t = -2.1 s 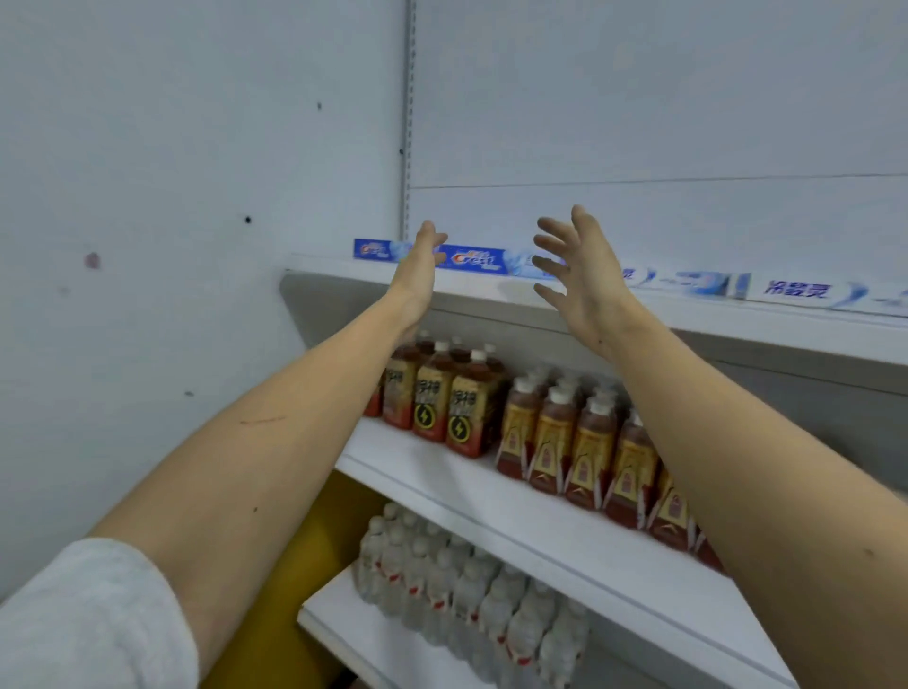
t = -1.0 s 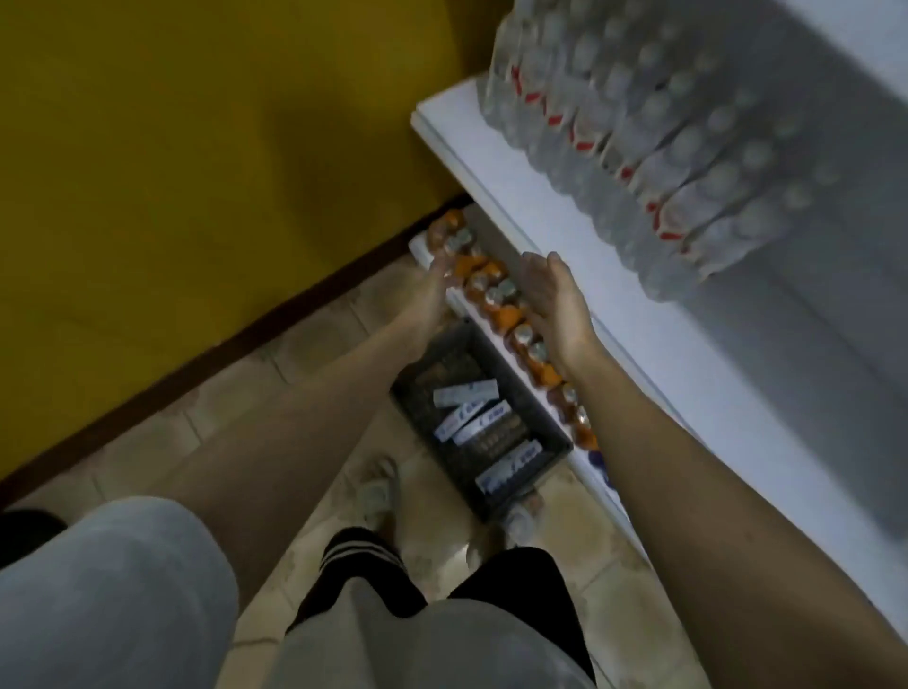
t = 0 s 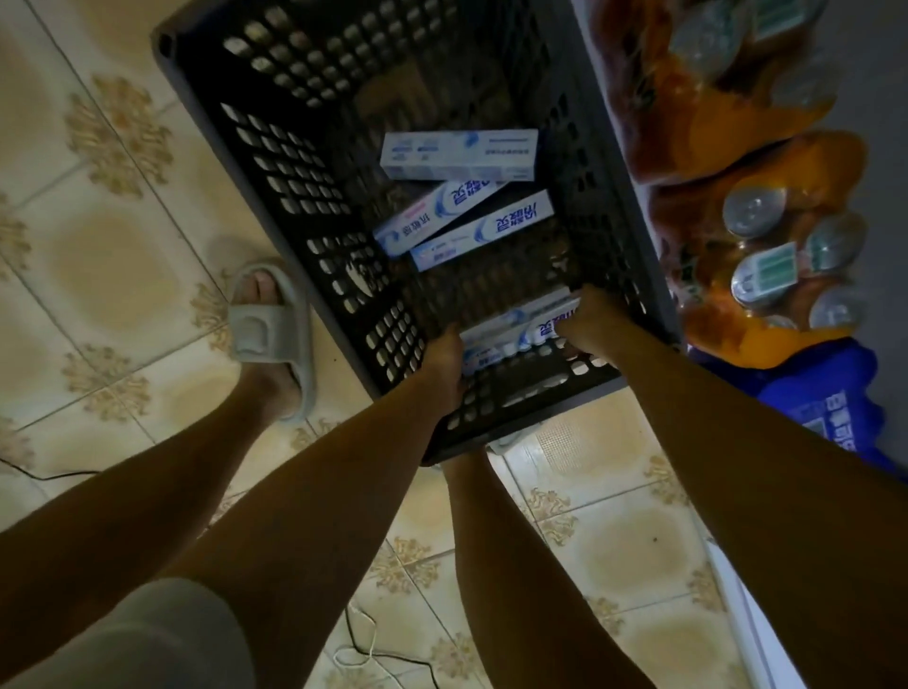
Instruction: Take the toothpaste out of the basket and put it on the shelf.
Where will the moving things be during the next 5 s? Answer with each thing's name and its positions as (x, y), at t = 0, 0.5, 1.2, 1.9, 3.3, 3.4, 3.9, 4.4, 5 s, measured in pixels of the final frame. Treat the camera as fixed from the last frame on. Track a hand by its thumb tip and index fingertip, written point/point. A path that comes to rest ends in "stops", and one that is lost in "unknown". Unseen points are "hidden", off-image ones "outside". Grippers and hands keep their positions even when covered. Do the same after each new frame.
left hand: (470, 320)/(479, 340) (456, 314)/(452, 323) outside unknown

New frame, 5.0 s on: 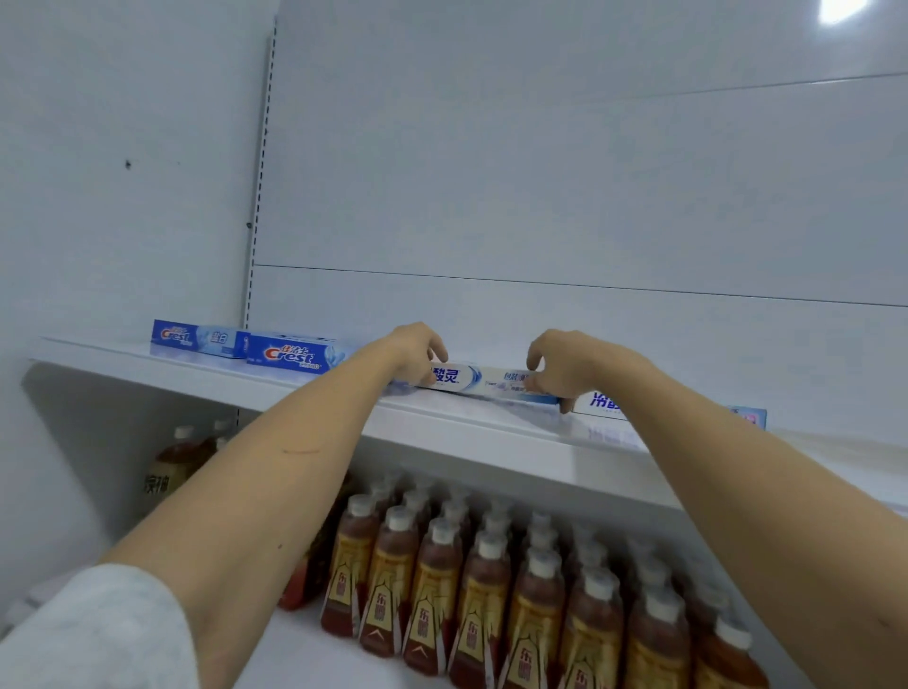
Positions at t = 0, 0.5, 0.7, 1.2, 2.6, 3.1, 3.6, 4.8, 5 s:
left hand: (432, 378)/(442, 360) (439, 366)/(448, 342) (448, 315)/(441, 306) (261, 245)/(295, 270) outside unknown
right hand: (538, 378)/(537, 378) (550, 380)/(542, 381) (508, 325)/(506, 326) (382, 255)/(365, 266) outside outside outside outside outside

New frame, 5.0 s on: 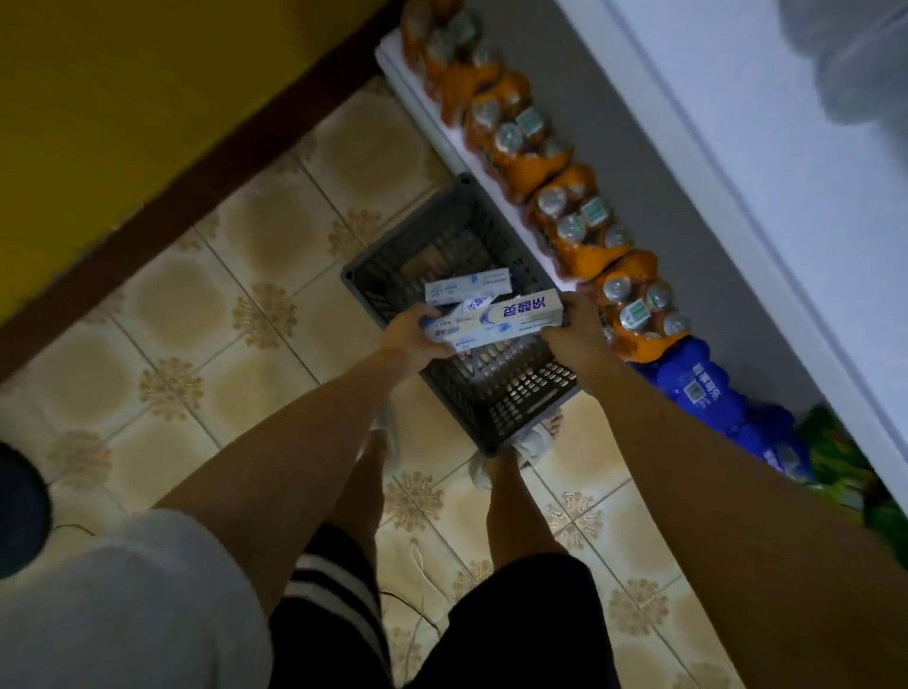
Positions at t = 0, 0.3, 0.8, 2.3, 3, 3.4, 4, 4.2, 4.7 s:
white and blue toothpaste box: (494, 321) (464, 331) (565, 146) hidden hidden hidden hidden hidden hidden
left hand: (450, 352)/(434, 325) (404, 384)/(408, 359) (456, 340)/(440, 299) unknown
right hand: (541, 334)/(545, 307) (522, 298)/(558, 233) (641, 121)/(695, 74) unknown

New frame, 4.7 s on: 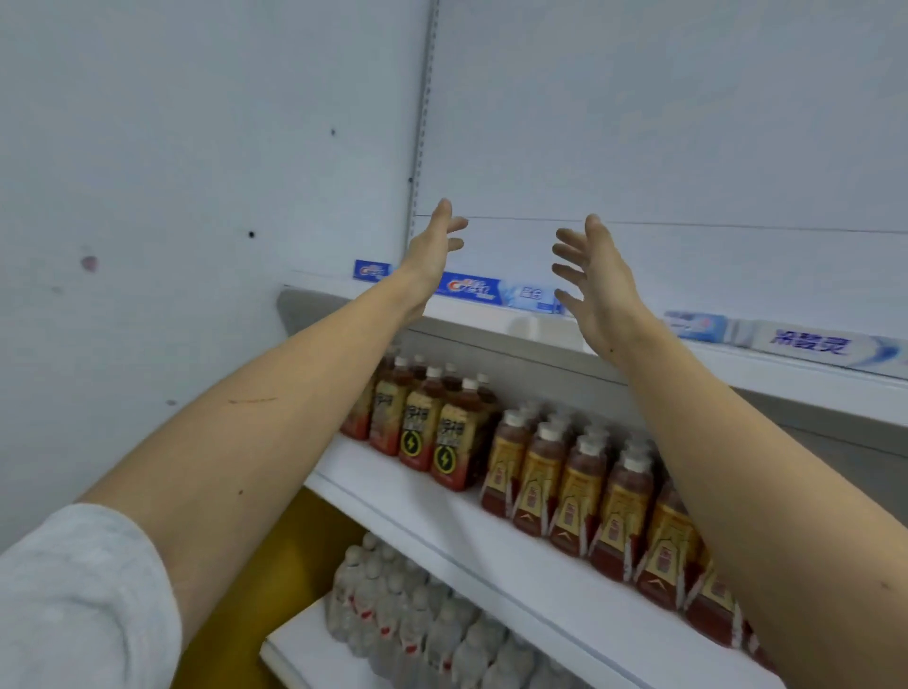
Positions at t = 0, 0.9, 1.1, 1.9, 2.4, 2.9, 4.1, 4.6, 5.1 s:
white and blue toothpaste box: outside outside outside outside outside outside outside (469, 611) (546, 346)
left hand: (443, 202)/(469, 223) (284, 607)/(309, 609) outside outside outside outside outside (399, 595)/(435, 575) (477, 340)/(504, 331)
right hand: (588, 220)/(553, 235) (371, 601)/(355, 606) outside outside outside outside outside (488, 638)/(483, 588) (617, 357)/(627, 331)

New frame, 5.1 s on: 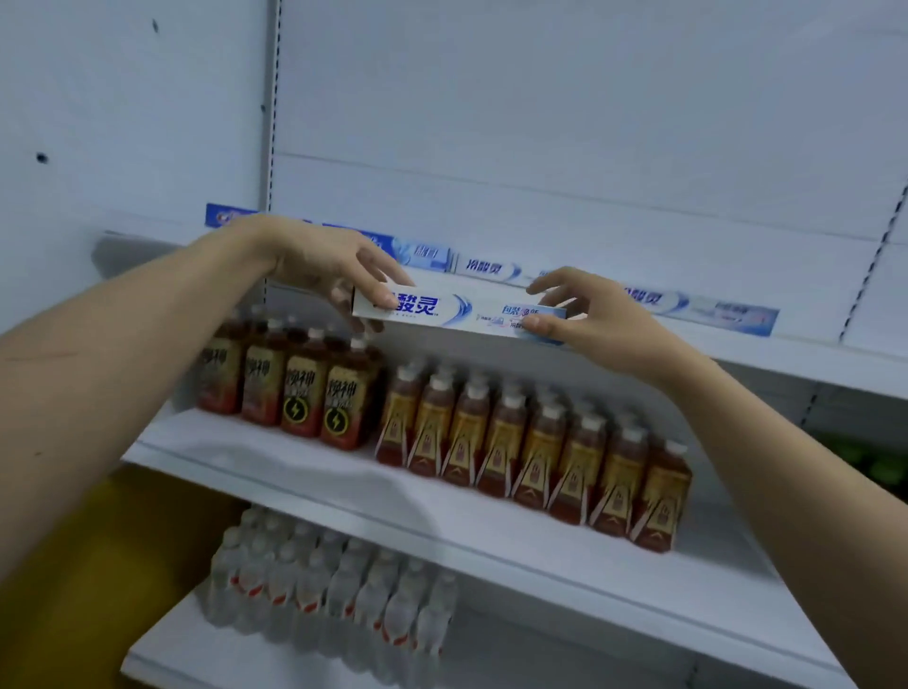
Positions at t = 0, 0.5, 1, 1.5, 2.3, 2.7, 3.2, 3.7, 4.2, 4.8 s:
white and blue toothpaste box: (461, 308) (536, 277) (537, 278) (526, 277) stops
left hand: (395, 304)/(417, 294) (484, 271)/(483, 253) (495, 273)/(485, 254) (491, 218)/(478, 214) (288, 262)/(315, 259) (202, 412)/(231, 406) (188, 630)/(203, 626) outside outside outside
right hand: (526, 317)/(530, 294) (581, 283)/(582, 265) (591, 289)/(572, 272) (578, 242)/(569, 229) (388, 273)/(358, 273) (309, 400)/(277, 403) (262, 614)/(237, 633) outside outside outside

